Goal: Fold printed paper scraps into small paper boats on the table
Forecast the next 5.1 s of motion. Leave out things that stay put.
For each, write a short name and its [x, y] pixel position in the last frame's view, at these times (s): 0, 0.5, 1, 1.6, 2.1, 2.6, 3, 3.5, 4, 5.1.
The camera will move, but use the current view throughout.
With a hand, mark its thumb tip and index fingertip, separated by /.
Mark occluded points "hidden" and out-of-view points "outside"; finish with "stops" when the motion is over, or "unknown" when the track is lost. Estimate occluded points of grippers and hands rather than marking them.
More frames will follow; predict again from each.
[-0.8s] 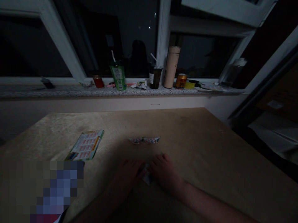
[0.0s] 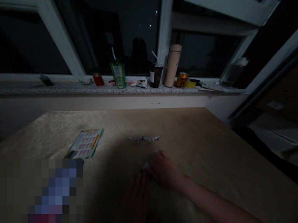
left hand: [156, 210]/[149, 178] [156, 212]/[150, 178] [157, 212]/[151, 177] [156, 209]/[149, 173] [158, 210]/[150, 175] [158, 210]/[153, 171] [158, 211]/[153, 171] [154, 207]/[153, 170] [153, 210]/[154, 170] [156, 216]/[155, 170]
right hand: [148, 169]/[151, 168] [151, 167]/[152, 168] [152, 167]/[153, 169] [151, 168]/[153, 169] [150, 174]/[148, 162] [150, 172]/[147, 165] [154, 166]/[151, 165] [153, 169]/[157, 170] [153, 169]/[156, 168] [159, 168]/[155, 167]

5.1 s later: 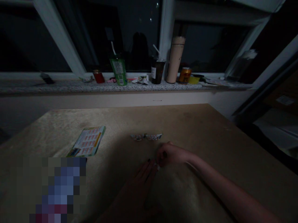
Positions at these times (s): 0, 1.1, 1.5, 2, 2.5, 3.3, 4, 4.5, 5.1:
folded printed paper scrap: [154, 165] [151, 168] [150, 169] [150, 169] [150, 168] [147, 165] [149, 165] [151, 167] [151, 168]
left hand: [159, 212]/[158, 167] [140, 205]/[146, 168] [132, 201]/[143, 168] [134, 205]/[141, 171] [142, 176]/[144, 165] [144, 168]/[146, 164] [144, 177]/[155, 175] [142, 182]/[154, 177] [142, 176]/[150, 173]
right hand: [161, 166]/[158, 164] [158, 168]/[158, 165] [158, 168]/[157, 164] [158, 169]/[157, 164] [158, 168]/[158, 164] [153, 164]/[145, 158] [152, 164]/[146, 163] [150, 166]/[143, 166] [152, 166]/[144, 162]

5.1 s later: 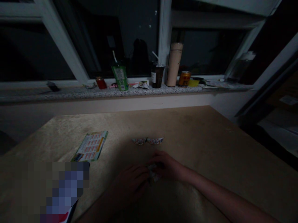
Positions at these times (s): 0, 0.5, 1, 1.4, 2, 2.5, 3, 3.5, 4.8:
folded printed paper scrap: [153, 173] [154, 172] [154, 171] [153, 169] [153, 166] [153, 166] [153, 166] [154, 165] [152, 167]
left hand: [145, 181]/[153, 178] [146, 181]/[153, 173] [147, 183]/[154, 177] [146, 173]/[150, 170] [147, 169]/[149, 163] [154, 198]/[153, 170] [160, 208]/[157, 174] [159, 206]/[156, 172] [156, 211]/[147, 172]
right hand: [154, 170]/[146, 166] [159, 182]/[159, 179] [160, 178]/[160, 179] [159, 171]/[159, 173] [158, 169]/[158, 169] [158, 168]/[158, 168] [158, 169]/[158, 168] [155, 166]/[158, 167] [156, 166]/[157, 167]

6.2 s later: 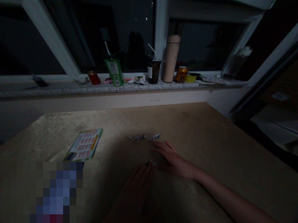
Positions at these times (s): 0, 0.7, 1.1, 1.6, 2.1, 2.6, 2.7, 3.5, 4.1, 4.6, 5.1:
folded printed paper scrap: [151, 164] [153, 166] [153, 164] [153, 164] [153, 167] [148, 167] [148, 167] [145, 166] [148, 166] [149, 169] [148, 170]
left hand: [156, 209]/[156, 169] [157, 208]/[158, 169] [156, 209]/[156, 169] [154, 206]/[156, 169] [144, 174]/[151, 166] [143, 170]/[148, 163] [143, 171]/[148, 164] [142, 169]/[144, 159] [145, 177]/[150, 162] stops
right hand: [160, 167]/[152, 152] [158, 167]/[151, 151] [159, 167]/[150, 153] [159, 168]/[149, 156] [160, 168]/[150, 163] [151, 171]/[147, 167] [151, 171]/[147, 167] [149, 171]/[148, 166] [150, 171]/[146, 164] [148, 176]/[145, 165] [149, 174]/[146, 167]

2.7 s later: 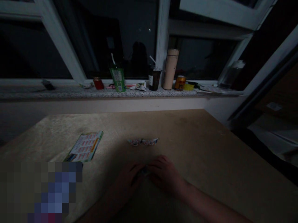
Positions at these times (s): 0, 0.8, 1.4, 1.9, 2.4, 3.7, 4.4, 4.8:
folded printed paper scrap: [146, 172] [143, 170] [146, 170] [146, 173] [145, 174] [143, 172] [145, 184] [145, 184]
left hand: [140, 175]/[146, 168] [139, 173]/[142, 163] [142, 181]/[148, 166] [142, 180]/[147, 165] [144, 180]/[147, 166] [147, 182]/[147, 170] [149, 193]/[147, 193] [150, 190]/[149, 198]
right hand: [148, 175]/[145, 171] [146, 175]/[146, 170] [148, 175]/[144, 167] [146, 180]/[143, 169] [147, 178]/[143, 170] [151, 179]/[139, 173] [144, 188]/[150, 191] [145, 188]/[151, 194]

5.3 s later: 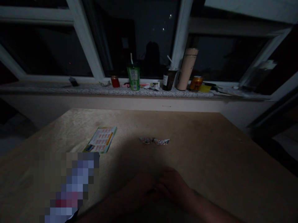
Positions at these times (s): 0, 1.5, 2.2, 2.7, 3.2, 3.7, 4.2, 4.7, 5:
folded printed paper scrap: [156, 188] [159, 170] [159, 172] [158, 173] [160, 170] [158, 176] [156, 175] [158, 178] [157, 178]
left hand: [163, 196]/[169, 201] [156, 172]/[157, 189] [159, 176]/[165, 193] [159, 178]/[164, 194] [159, 173]/[163, 187] [160, 177]/[158, 185] [161, 183]/[158, 189] [158, 174]/[158, 181] [155, 172]/[159, 174]
right hand: [155, 185]/[160, 192] [158, 181]/[158, 190] [160, 181]/[162, 193] [159, 182]/[159, 195] [160, 178]/[160, 191] [159, 173]/[163, 185] [158, 174]/[161, 184] [158, 173]/[162, 184] [157, 179]/[161, 185]

